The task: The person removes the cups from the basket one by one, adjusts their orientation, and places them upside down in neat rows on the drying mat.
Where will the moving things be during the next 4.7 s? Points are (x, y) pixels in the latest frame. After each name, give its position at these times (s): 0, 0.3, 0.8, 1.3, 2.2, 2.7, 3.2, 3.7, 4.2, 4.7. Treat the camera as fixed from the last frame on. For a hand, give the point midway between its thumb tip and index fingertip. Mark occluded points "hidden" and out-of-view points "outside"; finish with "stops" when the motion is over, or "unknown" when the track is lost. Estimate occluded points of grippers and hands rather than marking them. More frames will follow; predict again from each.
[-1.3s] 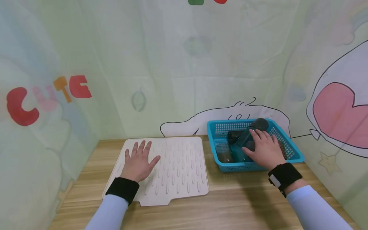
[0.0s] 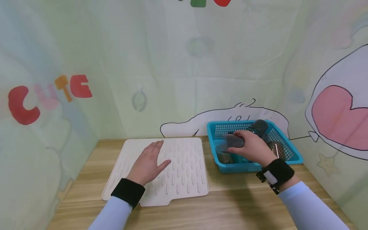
pink translucent cup: (231, 142) (212, 148) (194, 160) (192, 163) (187, 162) (175, 156) (163, 148) (139, 140) (131, 141) (132, 140)
left hand: (160, 151) (170, 150) (186, 159) (188, 162) (180, 158) (169, 153) (155, 146) (130, 137) (123, 137) (122, 135)
right hand: (223, 142) (205, 145) (188, 152) (184, 156) (186, 154) (188, 173) (190, 193) (191, 196) stops

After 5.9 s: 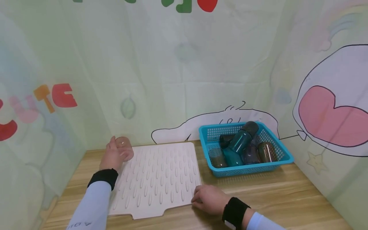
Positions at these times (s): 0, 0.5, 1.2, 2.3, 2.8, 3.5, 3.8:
right hand: (185, 203) (185, 203) (186, 204) (188, 189) (213, 146) (231, 134) (233, 133)

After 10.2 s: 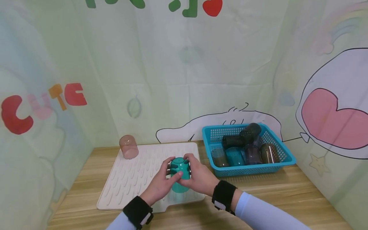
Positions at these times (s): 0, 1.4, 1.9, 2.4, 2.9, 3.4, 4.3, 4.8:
teal translucent cup: (180, 174) (152, 151) (148, 147) stops
left hand: (173, 164) (142, 145) (138, 140) (138, 141) (140, 141) (141, 142) (146, 145) (162, 184)
right hand: (174, 168) (189, 194) stops

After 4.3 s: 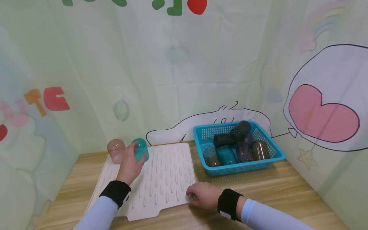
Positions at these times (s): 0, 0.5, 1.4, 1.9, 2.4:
left hand: (136, 148) (153, 187) (157, 205) stops
right hand: (182, 198) (182, 199) (182, 192) (190, 162) (212, 128)

